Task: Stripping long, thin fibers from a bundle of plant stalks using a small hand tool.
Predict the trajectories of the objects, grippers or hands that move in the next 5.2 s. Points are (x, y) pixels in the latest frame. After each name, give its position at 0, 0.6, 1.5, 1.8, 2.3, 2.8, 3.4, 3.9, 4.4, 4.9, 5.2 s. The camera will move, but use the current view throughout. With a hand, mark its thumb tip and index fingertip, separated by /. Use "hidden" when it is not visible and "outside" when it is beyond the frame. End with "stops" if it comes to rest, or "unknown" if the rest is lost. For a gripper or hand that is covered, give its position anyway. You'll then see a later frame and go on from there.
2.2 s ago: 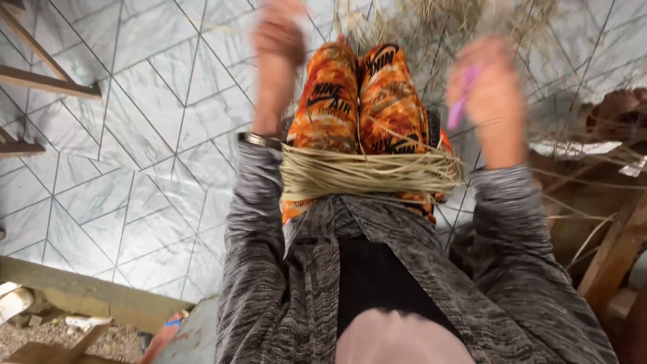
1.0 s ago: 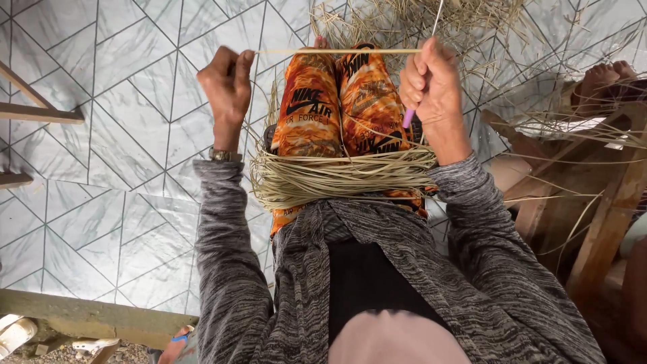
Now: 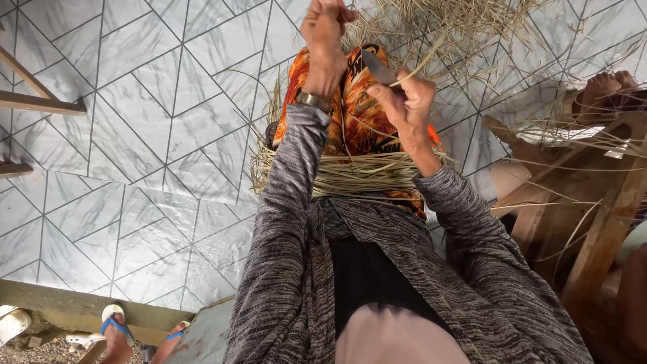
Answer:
knife with purple handle: (389, 81) (490, 150) (422, 59) (421, 69) (429, 76) (437, 114) (495, 158) (477, 79) (433, 106) (422, 115) (432, 100)
long thin straw-colored plant strip: (399, 80) (373, 82) (394, 40) (396, 44) (386, 50) (367, 62) (353, 76) (465, 53) (417, 71) (418, 96) (410, 99)
left hand: (336, 2)/(340, 9) outside/(252, 4) (395, 59)/(402, 50) (397, 58)/(401, 49) (383, 50)/(385, 44) (326, 15)/(324, 18) outside/(236, 2) (436, 103)/(445, 85) (403, 76)/(410, 75) (411, 100)/(415, 115) (383, 100)/(391, 109)
right hand: (369, 88)/(385, 98) (462, 152)/(486, 136) (398, 70)/(396, 68) (403, 70)/(401, 69) (397, 84)/(397, 81) (409, 119)/(408, 116) (467, 164)/(464, 163) (463, 66)/(460, 62) (442, 100)/(424, 114) (428, 97)/(421, 126) (444, 90)/(431, 119)

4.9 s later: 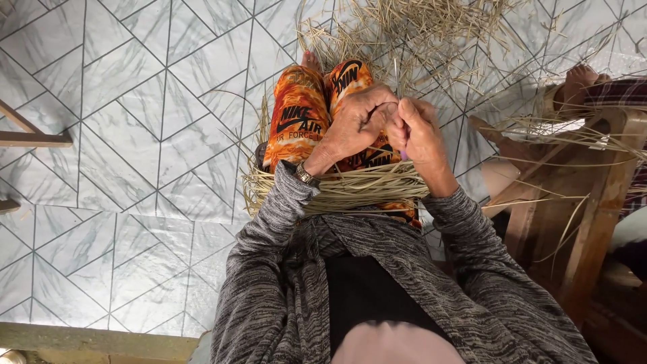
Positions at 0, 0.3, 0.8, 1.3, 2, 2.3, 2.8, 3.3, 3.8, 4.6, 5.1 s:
knife with purple handle: (402, 116) (411, 101) (454, 85) (414, 110) (411, 132) (402, 155) (452, 107) (404, 90) (419, 82) (488, 71) (477, 75)
long thin straw-colored plant strip: (396, 99) (389, 102) (363, 72) (422, 102) (378, 115) (363, 104) (348, 62) (370, 42) (404, 50) (462, 56) (456, 63)
left hand: (389, 104)/(395, 118) (363, 105)/(371, 114) (252, 79)/(260, 78) (393, 82)/(398, 85) (359, 25)/(360, 34) (321, 7)/(319, 20) (329, 8)/(333, 9) (362, 39)/(366, 32) (381, 109)/(385, 105) (300, 82)/(300, 81) (357, 110)/(364, 85)
right hand: (406, 99)/(403, 127) (422, 91)/(412, 120) (468, 73)/(451, 101) (380, 98)/(410, 108) (374, 123)/(396, 135) (388, 158)/(401, 164) (431, 85)/(432, 92) (376, 94)/(370, 100) (393, 86)/(388, 87) (485, 50)/(479, 53) (474, 54)/(468, 56)

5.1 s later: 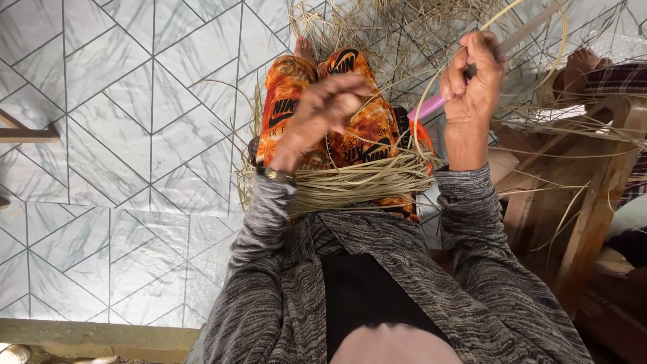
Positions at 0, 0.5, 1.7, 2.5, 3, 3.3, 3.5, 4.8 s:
knife with purple handle: (483, 63) (497, 66) (490, 73) (442, 90) (440, 97) (445, 97) (429, 99) (495, 76)
long thin straw-colored plant strip: (460, 51) (468, 63) (430, 71) (404, 88) (400, 93) (406, 99) (390, 116) (341, 116)
left hand: (354, 104)/(361, 77) (375, 119)/(362, 93) (345, 115)/(342, 121) (355, 127)/(355, 131) (356, 130)/(354, 133) (361, 135)/(364, 135) (396, 110)/(397, 104) (324, 87)/(328, 85)
right hand: (480, 40)/(473, 43) (494, 36)/(487, 39) (493, 40)/(488, 46) (414, 89)/(408, 83) (409, 97)/(410, 85) (415, 93)/(414, 92) (400, 100)/(400, 99) (484, 74)/(487, 80)

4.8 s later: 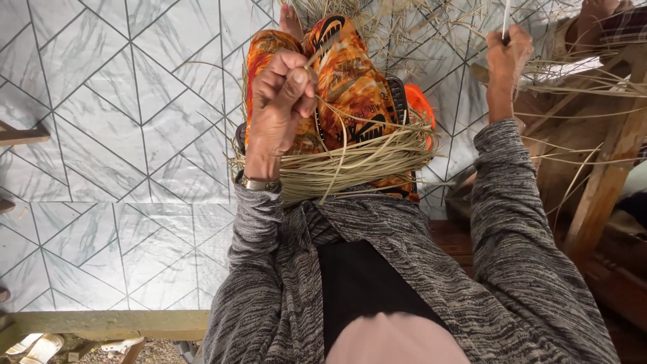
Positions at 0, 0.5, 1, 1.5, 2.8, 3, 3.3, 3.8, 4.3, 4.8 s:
knife with purple handle: (505, 35) (397, 81) (411, 93) (479, 54) (397, 71) (398, 86) (410, 79) (446, 59) (497, 76) (386, 76)
long thin straw-colored plant strip: (326, 103) (365, 90) (391, 84) (379, 47) (380, 67) (381, 79) (388, 79) (307, 42) (294, 48) (302, 10)
left hand: (303, 72)/(307, 68) (370, 75)/(375, 76) (385, 84)/(380, 95) (289, 65)/(288, 63) (371, 77)/(379, 89) (375, 88)/(376, 102) (373, 85)/(375, 96) (157, 39)/(154, 68) (80, 49)/(76, 65) outside
right hand: (493, 34)/(496, 41) (389, 69)/(390, 76) (408, 70)/(413, 99) (503, 32)/(485, 64) (389, 57)/(380, 81) (394, 71)/(390, 102) (422, 58)/(415, 96) (471, 36)/(452, 71) (529, 49)/(506, 86) (383, 90)/(384, 72)

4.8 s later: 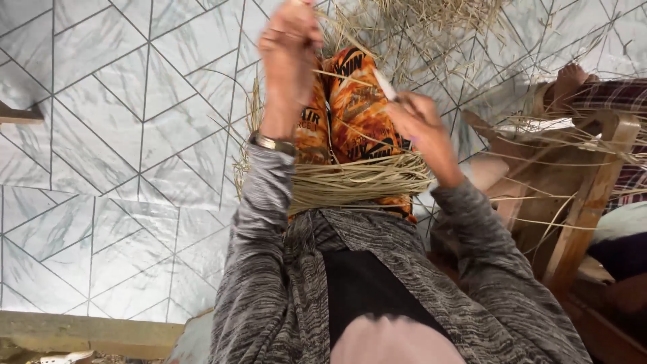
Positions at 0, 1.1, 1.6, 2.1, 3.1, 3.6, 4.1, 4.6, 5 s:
knife with purple handle: (397, 101) (374, 94) (389, 172) (445, 97) (420, 186) (435, 157) (423, 177) (416, 120) (399, 114)
long thin straw-colored plant strip: (339, 35) (378, 88) hidden hidden hidden hidden hidden hidden hidden
long thin straw-colored plant strip: hidden hidden hidden hidden hidden (374, 125) (375, 115) (360, 63) (384, 84)
left hand: (298, 19)/(303, 14) (356, 27)/(359, 30) unknown
right hand: (394, 113)/(395, 98) (356, 97)/(374, 107) (368, 177)/(382, 181) (412, 86)/(430, 55) (403, 191)/(404, 173) (430, 148)/(419, 142) (427, 157)/(420, 160) (403, 126)/(405, 132) (403, 84)/(393, 104)

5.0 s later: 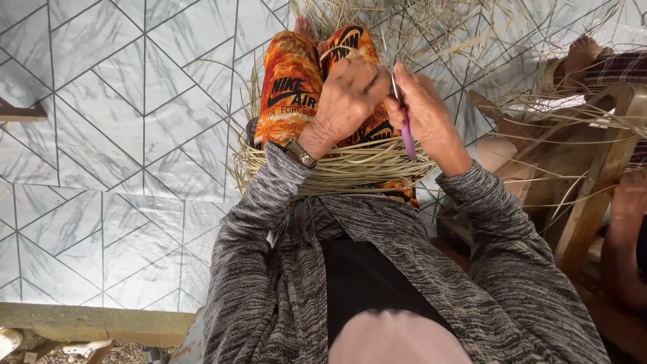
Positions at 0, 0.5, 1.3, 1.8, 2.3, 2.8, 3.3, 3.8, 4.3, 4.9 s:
knife with purple handle: (398, 101) (406, 101) (455, 52) (434, 43) (426, 84) (509, 96) (624, 146) (378, 99) (417, 84) (569, 109)
long thin straw-colored plant strip: (382, 69) (392, 84) (462, 49) (489, 21) (416, 68) (446, 75) (225, 34) (370, 74) (389, 78) (353, 101)
left hand: (380, 79)/(382, 78) (390, 93)/(391, 93) (411, 78)/(413, 74) (384, 29)/(406, 26) (348, 17)/(343, 62) (250, 18)/(250, 62) (157, 24)/(180, 65) (323, 29)/(345, 70) (332, 36)/(333, 77) (227, 31)/(235, 68)
right hand: (401, 68)/(391, 90) (410, 77)/(412, 104) (451, 50)/(444, 63) (428, 43)/(426, 59) (442, 54)/(435, 89) (539, 63)/(521, 101) outside (378, 51)/(374, 82) (426, 67)/(421, 95) (629, 73)/(588, 103)

